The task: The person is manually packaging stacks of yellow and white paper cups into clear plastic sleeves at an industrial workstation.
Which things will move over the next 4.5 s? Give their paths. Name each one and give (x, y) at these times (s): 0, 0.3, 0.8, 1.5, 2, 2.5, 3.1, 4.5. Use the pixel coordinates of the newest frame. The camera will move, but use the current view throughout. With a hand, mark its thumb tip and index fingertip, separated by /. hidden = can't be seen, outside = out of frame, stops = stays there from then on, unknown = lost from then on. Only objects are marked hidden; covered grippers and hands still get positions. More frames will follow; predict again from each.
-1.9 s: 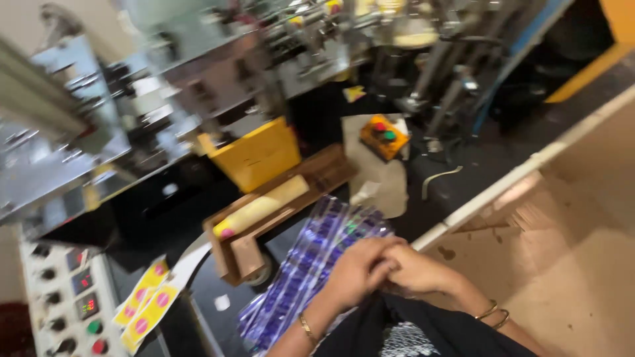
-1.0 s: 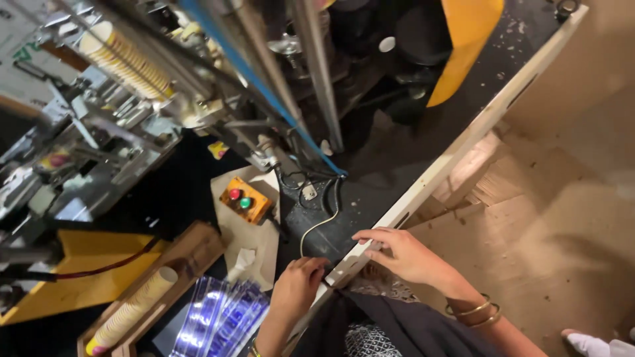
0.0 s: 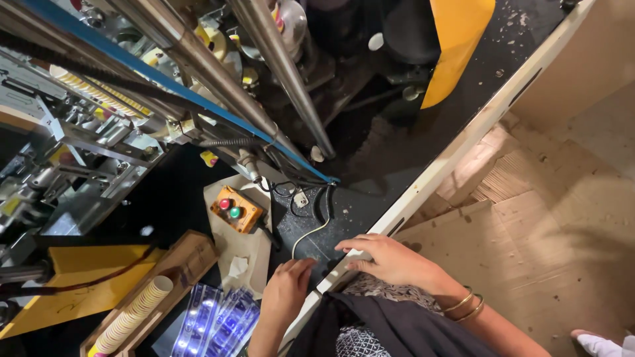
left hand: (309, 270)/(313, 262) (305, 272)/(310, 263) (271, 293)/(275, 283) (236, 346)/(244, 338) outside outside/(178, 340) (192, 351)/(186, 330) (150, 342)/(154, 333)
right hand: (348, 268)/(339, 248) (344, 272)/(334, 251) (292, 303)/(283, 264) outside/(157, 356) outside outside outside outside/(157, 349)

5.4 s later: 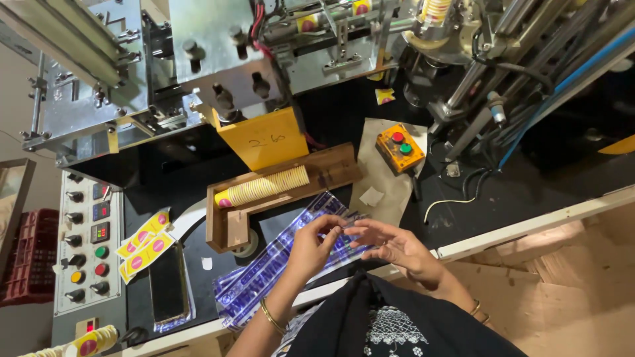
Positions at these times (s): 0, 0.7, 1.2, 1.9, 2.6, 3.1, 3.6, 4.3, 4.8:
left hand: (341, 230)/(343, 225) (369, 256)/(368, 251) (361, 241)/(362, 235) (334, 226)/(336, 219) (302, 198)/(293, 191) (301, 194)/(309, 176) (292, 221)/(287, 199) (299, 219)/(295, 195) (428, 19)/outside
right hand: (381, 250)/(356, 222) (376, 263)/(346, 214) (364, 240)/(333, 202) (342, 216)/(325, 194) (338, 226)/(327, 198) (346, 239)/(334, 207) (350, 242)/(338, 212) (350, 244)/(334, 216) (401, 234)/(392, 202)

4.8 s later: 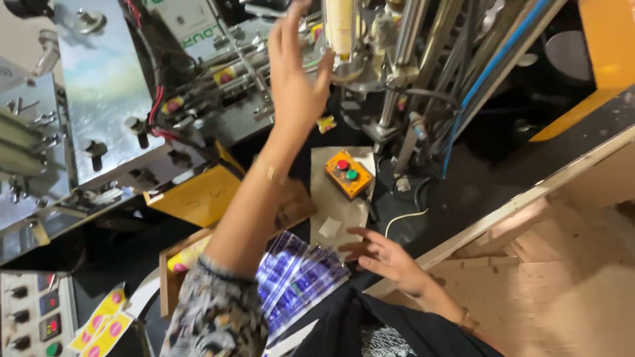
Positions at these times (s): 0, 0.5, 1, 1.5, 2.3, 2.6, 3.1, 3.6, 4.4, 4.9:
long stack of yellow paper cups: (190, 254) (190, 254) (190, 254) (190, 254) (190, 254) (190, 254) (190, 254) (190, 254) (190, 254) (211, 235)
short stack of yellow paper cups: hidden hidden (368, 49) (331, 298) (321, 318) (292, 227) hidden hidden hidden hidden
small stack of yellow paper cups: hidden hidden hidden hidden (318, 252) (345, 230) (334, 212) (303, 243) (290, 196) (292, 201)
single torn yellow paper cup: hidden hidden hidden hidden hidden hidden hidden hidden (142, 333) (158, 327)
right hand: (359, 265)/(346, 232) (393, 265)/(382, 240) (390, 258)/(380, 229) (346, 277)/(324, 243) (365, 249)/(345, 212) (390, 231)/(367, 202) (367, 220)/(355, 193) (325, 245)/(322, 220) (302, 193)/(307, 190) (292, 200)/(294, 196)

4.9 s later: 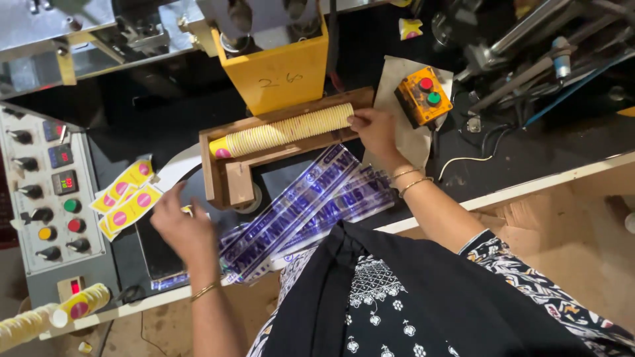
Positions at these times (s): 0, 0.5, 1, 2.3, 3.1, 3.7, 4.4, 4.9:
small stack of yellow paper cups: (360, 120) (365, 128) (370, 137) (275, 178) stops
left hand: (205, 203)/(191, 181) (334, 134)/(327, 109) (330, 138)/(326, 113) (298, 213)/(300, 207) (308, 213)/(305, 206) (303, 201)/(308, 201) (264, 190)/(264, 185) (280, 199)/(286, 180)
right hand: (350, 119)/(351, 115) (336, 127)/(341, 120) (368, 145)/(373, 139) (334, 197)/(334, 190) (333, 200)/(327, 185) (324, 197)/(326, 194) (351, 162)/(352, 149) (355, 168)/(354, 158)

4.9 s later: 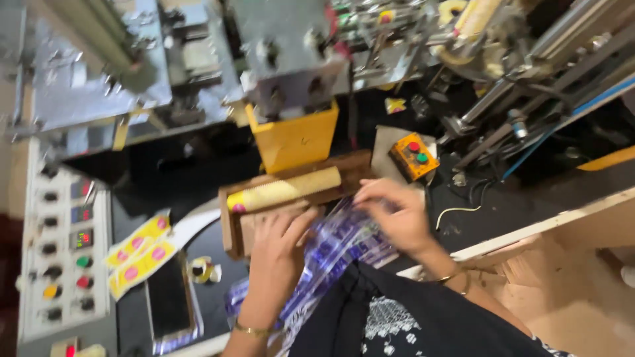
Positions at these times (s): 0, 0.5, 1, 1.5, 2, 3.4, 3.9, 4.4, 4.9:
clear plastic sleeve with blue print: (335, 228) (389, 290) (353, 354) outside outside (439, 322) (404, 280) (384, 267) (397, 287)
left hand: (305, 233)/(312, 215) (318, 304)/(351, 341) outside outside outside (358, 334)/(352, 314) (302, 257)/(307, 253) (361, 266)/(345, 271) (397, 287)/(387, 286)
right hand: (364, 208)/(363, 199) (463, 240)/(466, 239) outside/(442, 336) outside outside (504, 299)/(507, 277) (499, 276)/(502, 260) (434, 284)/(442, 272) (408, 288)/(409, 282)

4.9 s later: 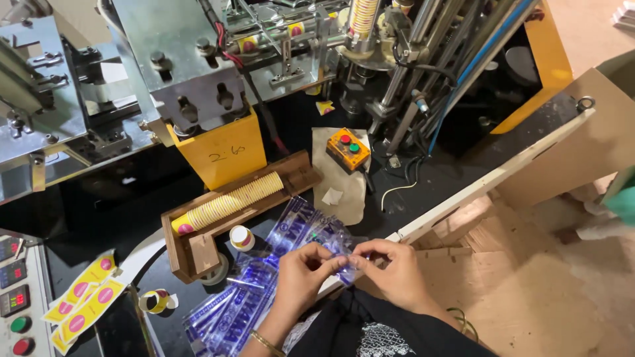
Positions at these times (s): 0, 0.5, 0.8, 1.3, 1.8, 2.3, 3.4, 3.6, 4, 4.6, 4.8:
clear plastic sleeve with blue print: (344, 263) (361, 268) (363, 277) (371, 295) (379, 291) (379, 300) (362, 273) (369, 285) (381, 301) (398, 268) (374, 265)
left hand: (343, 262)/(335, 264) (366, 276)/(355, 250) (359, 274)/(345, 252) (374, 292)/(371, 281) (370, 294)/(371, 277) (366, 283)/(359, 285) (350, 284)/(355, 258) (359, 288)/(360, 266) (367, 285)/(362, 282) (373, 292)/(366, 276) (311, 278)/(309, 264)
right hand: (353, 261)/(354, 256) (371, 268)/(366, 262) (376, 275)/(376, 271) (377, 287)/(369, 270) (385, 284)/(382, 275) (383, 281)/(381, 281) (367, 272)/(361, 255) (370, 271)/(365, 261) (379, 276)/(374, 272) (397, 225)/(396, 222) (379, 212)/(376, 207)

